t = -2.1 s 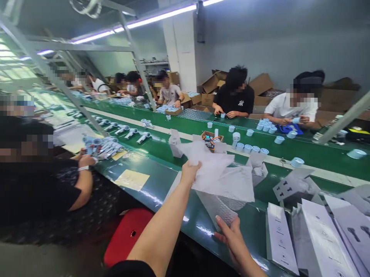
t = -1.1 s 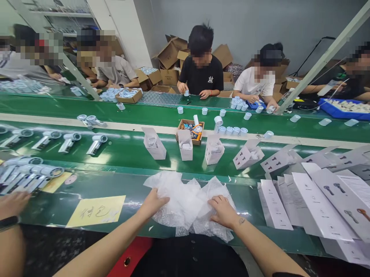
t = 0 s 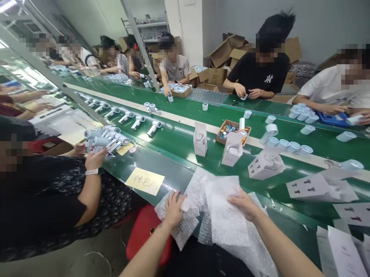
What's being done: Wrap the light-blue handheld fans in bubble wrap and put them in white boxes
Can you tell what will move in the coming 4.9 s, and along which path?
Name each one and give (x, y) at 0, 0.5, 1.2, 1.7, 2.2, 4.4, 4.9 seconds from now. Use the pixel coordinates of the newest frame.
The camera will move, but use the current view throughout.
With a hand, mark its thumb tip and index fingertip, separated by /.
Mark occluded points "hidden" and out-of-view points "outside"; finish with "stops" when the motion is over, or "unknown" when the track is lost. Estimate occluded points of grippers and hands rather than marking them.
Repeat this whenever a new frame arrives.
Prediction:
large stack of bubble wrap bags: (228, 215) (216, 214) (253, 248) (314, 261) outside (234, 208) (214, 207)
small bunch of bubble wrap bags: (254, 206) (254, 206) (254, 206) (254, 206) (249, 230) (197, 183) (194, 185)
right hand: (227, 198)/(223, 191) (216, 204)/(212, 199) (274, 257)/(269, 251) unknown

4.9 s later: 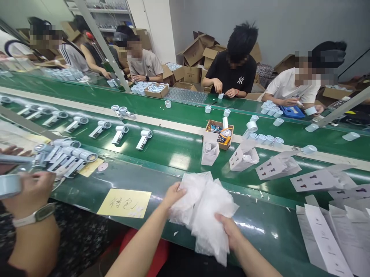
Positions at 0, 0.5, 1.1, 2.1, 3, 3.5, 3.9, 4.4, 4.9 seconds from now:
large stack of bubble wrap bags: (213, 215) (208, 211) (203, 206) (207, 204) stops
light-blue handheld fan: hidden hidden (168, 189) (238, 207) (312, 245) (306, 249) (291, 272) outside outside
single bubble wrap bag: hidden hidden hidden hidden (254, 225) (238, 211) (249, 217) (271, 213) (270, 222)
left hand: (185, 190)/(184, 190) (187, 196)/(186, 195) (187, 204)/(188, 198) (232, 220)/(229, 223) (249, 194)/(248, 196) (243, 250)/(248, 247) (257, 224)/(260, 226) (277, 259)/(277, 260) (285, 251)/(287, 256)

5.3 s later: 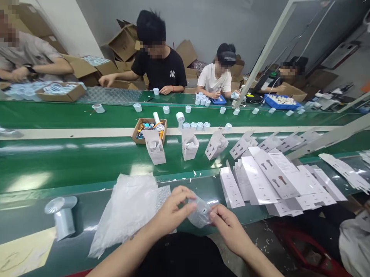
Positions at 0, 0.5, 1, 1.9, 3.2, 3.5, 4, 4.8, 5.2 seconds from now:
light-blue handheld fan: (200, 212) (195, 219) (155, 174) (178, 181) hidden hidden hidden hidden hidden
light-blue handheld fan: (62, 215) (62, 215) (62, 215) (62, 215) (67, 212) (154, 193) (195, 232) (199, 238) (205, 235)
single bubble wrap bag: (200, 212) (194, 217) (155, 174) (175, 180) hidden hidden hidden hidden hidden
single bubble wrap bag: hidden hidden hidden hidden (77, 233) (77, 233) (163, 211) (185, 209) (192, 215)
white product box: hidden hidden (194, 165) (186, 199) (126, 151) (135, 149) stops
left hand: (197, 212)/(196, 198) (189, 197)/(183, 209) (144, 154)/(141, 162) (159, 177)/(155, 182) (61, 219)/(68, 229) (149, 203)/(153, 211) (168, 194)/(169, 197) (175, 221)/(179, 225) (182, 218)/(184, 223)
right hand: (209, 211)/(212, 222) (264, 160)/(272, 146) (193, 182)/(204, 158) (188, 203)/(190, 186) (120, 159)/(123, 142) (148, 187)/(149, 190) (192, 225)/(189, 222) (193, 224)/(193, 214) (198, 216)/(202, 219)

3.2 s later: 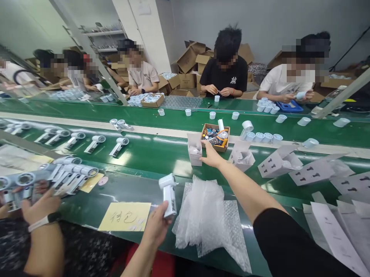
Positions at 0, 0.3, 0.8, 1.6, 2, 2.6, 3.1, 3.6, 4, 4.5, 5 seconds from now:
light-blue handheld fan: (169, 195) (243, 207) outside outside outside outside outside (289, 223) (301, 223) (292, 232) (254, 197)
single bubble wrap bag: (234, 235) (234, 235) (285, 243) outside outside outside hidden (330, 238) outside (338, 253) (280, 212)
white product box: hidden hidden hidden hidden hidden hidden hidden (303, 221) (259, 210) (262, 219) (240, 185)
left hand: (169, 200)/(169, 208) (239, 216)/(238, 225) (246, 209)/(245, 212) (277, 255)/(281, 262) (271, 248)/(273, 255) (287, 267)/(290, 267) outside/(308, 255) (254, 195)/(241, 196) (270, 220)/(267, 217) (280, 245)/(276, 228) (219, 233)/(213, 208)
right hand: (200, 159)/(202, 143) (241, 199)/(234, 199) (309, 275)/(290, 262) (310, 274)/(290, 253) (303, 261)/(304, 265) (315, 274)/outside (338, 251)/(324, 261) (301, 217)/(293, 189) (265, 229)/(267, 205) (273, 239)/(268, 209) (247, 204)/(249, 176)

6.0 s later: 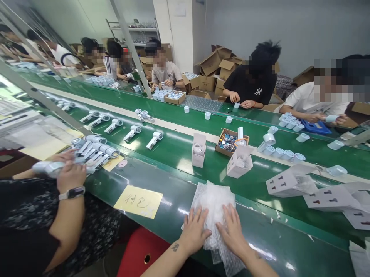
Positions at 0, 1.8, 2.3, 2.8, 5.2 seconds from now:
left hand: (208, 233)/(206, 210) outside unknown
right hand: (220, 222)/(222, 207) outside unknown

